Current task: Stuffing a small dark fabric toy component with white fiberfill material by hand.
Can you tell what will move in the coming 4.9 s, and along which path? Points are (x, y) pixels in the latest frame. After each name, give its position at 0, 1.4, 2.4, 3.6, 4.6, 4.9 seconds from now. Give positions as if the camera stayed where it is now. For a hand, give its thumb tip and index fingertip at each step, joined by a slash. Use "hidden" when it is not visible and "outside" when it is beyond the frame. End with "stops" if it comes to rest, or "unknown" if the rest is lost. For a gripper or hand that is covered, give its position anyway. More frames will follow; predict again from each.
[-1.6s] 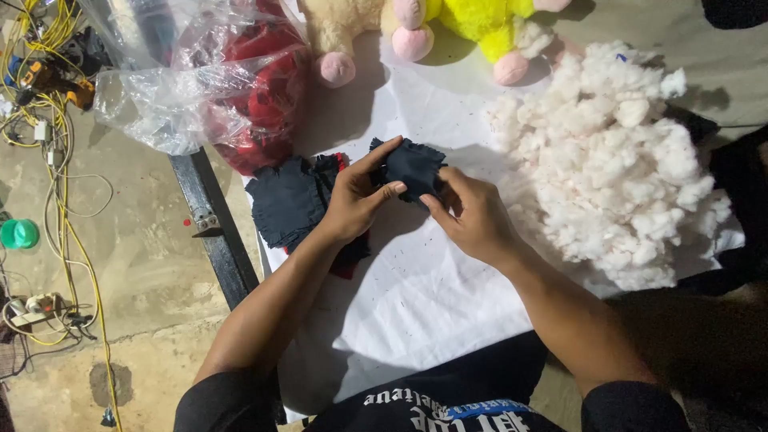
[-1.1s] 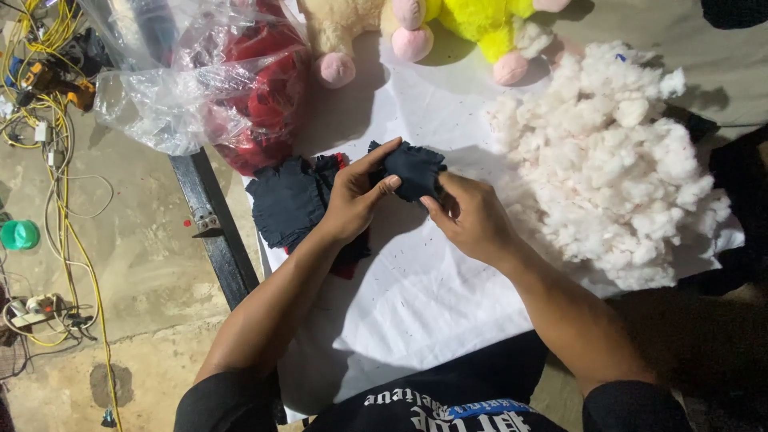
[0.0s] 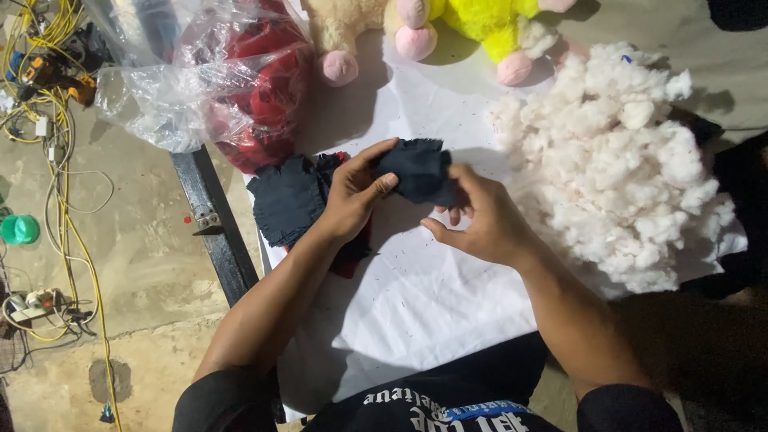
small dark fabric toy piece: (420, 169) (401, 161) (417, 170) stops
white fiberfill tuft: hidden (457, 181) (453, 167) (437, 174) hidden hidden
left hand: (395, 173)/(393, 136) (379, 155)/(384, 125) (385, 167)/(393, 141) (388, 168)/(392, 143) (394, 172)/(399, 146) (403, 182)/(400, 138)
right hand: (427, 225)/(441, 191) (463, 193)/(459, 184) (445, 179)/(457, 170) (432, 191)/(449, 157) (427, 191)/(437, 208) (429, 194)/(438, 201)

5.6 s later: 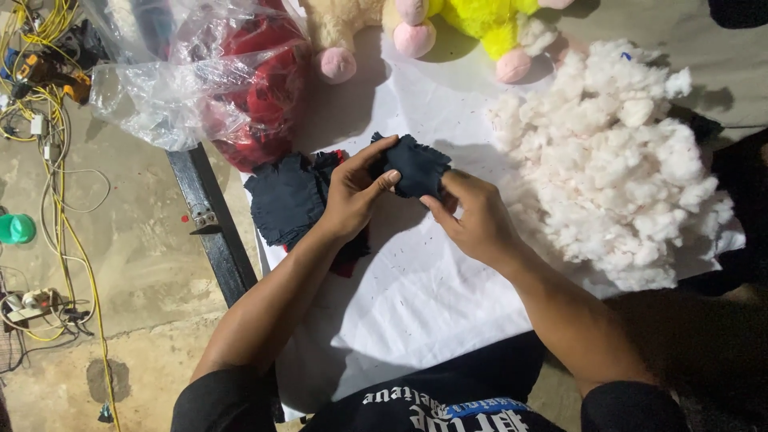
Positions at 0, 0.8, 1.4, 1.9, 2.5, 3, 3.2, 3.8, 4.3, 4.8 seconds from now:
small dark fabric toy piece: (415, 167) (421, 170) (418, 166) (414, 164) (419, 167) (420, 169) (405, 156) (399, 158) (400, 159) (408, 161)
left hand: (398, 173)/(395, 136) (406, 184)/(402, 141) (400, 178)/(395, 136) (396, 176)/(392, 134) (402, 181)/(398, 136) (405, 183)/(401, 136) (391, 167)/(384, 125) (381, 162)/(386, 126) (381, 163)/(386, 129) (390, 169)/(388, 134)
right hand: (427, 196)/(439, 205) (433, 198)/(432, 206) (424, 190)/(430, 190) (423, 194)/(433, 181) (432, 193)/(439, 202) (432, 193)/(444, 207) (452, 187)/(453, 164) (450, 199)/(455, 188) (464, 171)/(450, 166) (465, 170)/(484, 152)

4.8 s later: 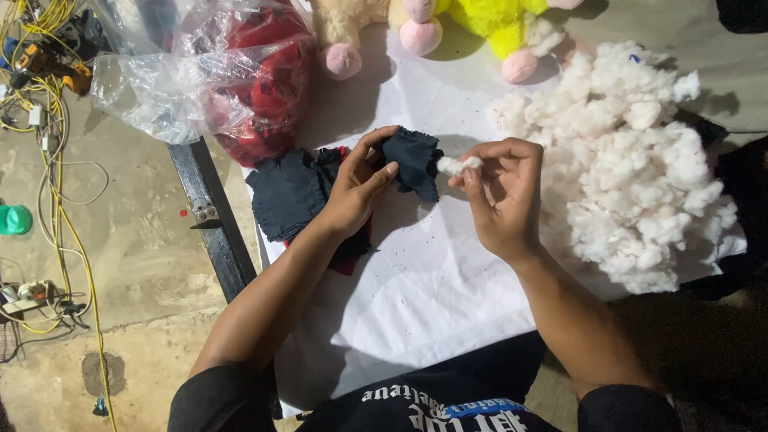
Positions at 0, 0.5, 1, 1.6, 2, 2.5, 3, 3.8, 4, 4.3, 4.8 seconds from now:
small dark fabric toy piece: (412, 160) (413, 162) (412, 161) (418, 165) (420, 165) (418, 164) (417, 164) (423, 170) (419, 167) (408, 157) (410, 158)
left hand: (393, 167)/(392, 131) (396, 169)/(394, 131) (400, 174)/(396, 134) (403, 174)/(400, 134) (404, 175)/(401, 135) (403, 173)/(399, 132) (403, 172)/(398, 130) (407, 184)/(406, 137) (404, 174)/(402, 126) (391, 164)/(385, 124) (392, 165)/(387, 123)
right hand: (470, 170)/(490, 152) (441, 180)/(440, 157) (435, 184)/(439, 174) (427, 192)/(432, 199) (433, 194)/(442, 185) (430, 196)/(437, 182) (431, 194)/(438, 203) (439, 196)/(448, 216) (434, 196)/(441, 212) (450, 181)/(456, 176) (472, 174)/(480, 139)

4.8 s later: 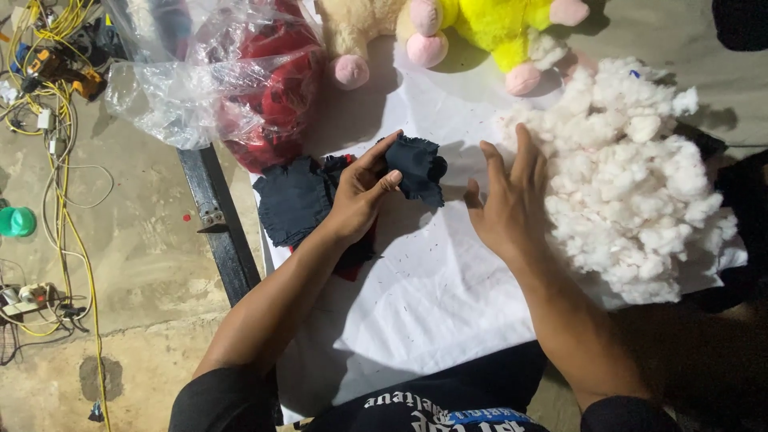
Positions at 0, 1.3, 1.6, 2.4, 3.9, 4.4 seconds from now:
small white fiberfill clump: (509, 132) (468, 155) stops
white fiberfill tuft: hidden hidden (456, 185) (475, 185) (452, 176) hidden
right hand: (476, 183)/(485, 149) (448, 202)/(463, 179) (451, 204)/(455, 189) (484, 185)/(473, 185) (452, 188)/(455, 168) (439, 201)/(445, 205)

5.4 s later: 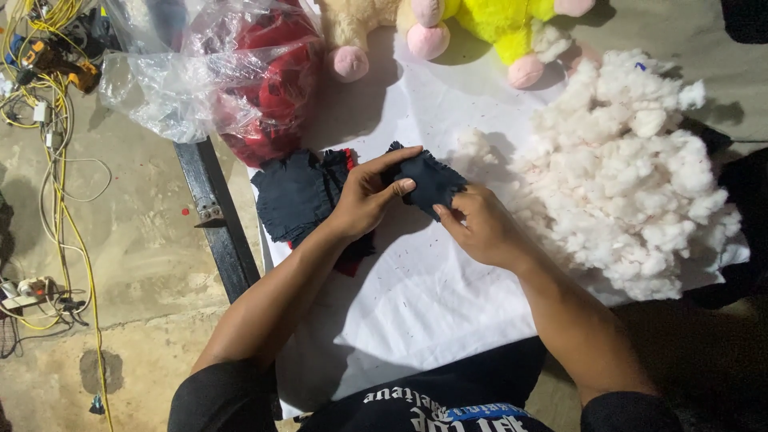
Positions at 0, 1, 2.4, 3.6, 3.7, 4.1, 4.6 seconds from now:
small dark fabric toy piece: (428, 182) (424, 172) (428, 177) (410, 167) (410, 168) (411, 167) (419, 168)
white fiberfill tuft: hidden hidden hidden hidden (452, 187) (468, 188) (463, 170)
left hand: (417, 182)/(420, 148) (410, 173)/(413, 137) (416, 186)/(416, 144) (388, 165)/(397, 136) (386, 168)/(396, 140) (387, 168)/(396, 141) (397, 169)/(400, 139)
right hand: (445, 205)/(449, 223) (432, 204)/(443, 215) (440, 202)/(453, 223) (444, 192)/(454, 169) (446, 195)/(454, 174) (454, 196)/(467, 171) (457, 182)/(482, 166)

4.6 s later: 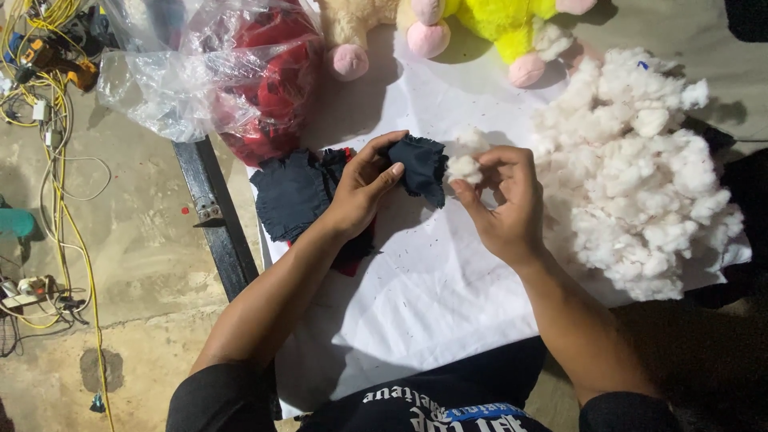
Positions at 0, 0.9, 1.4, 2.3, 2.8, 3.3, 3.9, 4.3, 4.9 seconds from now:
small dark fabric toy piece: (419, 167) (419, 168) (419, 167) (423, 170) (421, 169) (421, 179) (413, 189) (412, 195) (417, 204)
white fiberfill tuft: (463, 169) (451, 177) (457, 175) (462, 175) (447, 162) (443, 169) hidden hidden hidden
left hand: (396, 169)/(399, 138) (402, 170)/(403, 140) (400, 171)/(403, 141) (406, 173)/(410, 140) (407, 176)/(405, 147) (405, 172)/(406, 151) (401, 170)/(408, 168) (397, 175)/(406, 171) (399, 183)/(413, 184)
right hand: (456, 181)/(482, 165) (463, 181)/(442, 170) (461, 176)/(472, 171) (470, 176)/(482, 158) (434, 192)/(451, 175) (439, 193)/(448, 174) (433, 206)/(429, 211) (425, 214)/(434, 212) (425, 224)/(431, 222)

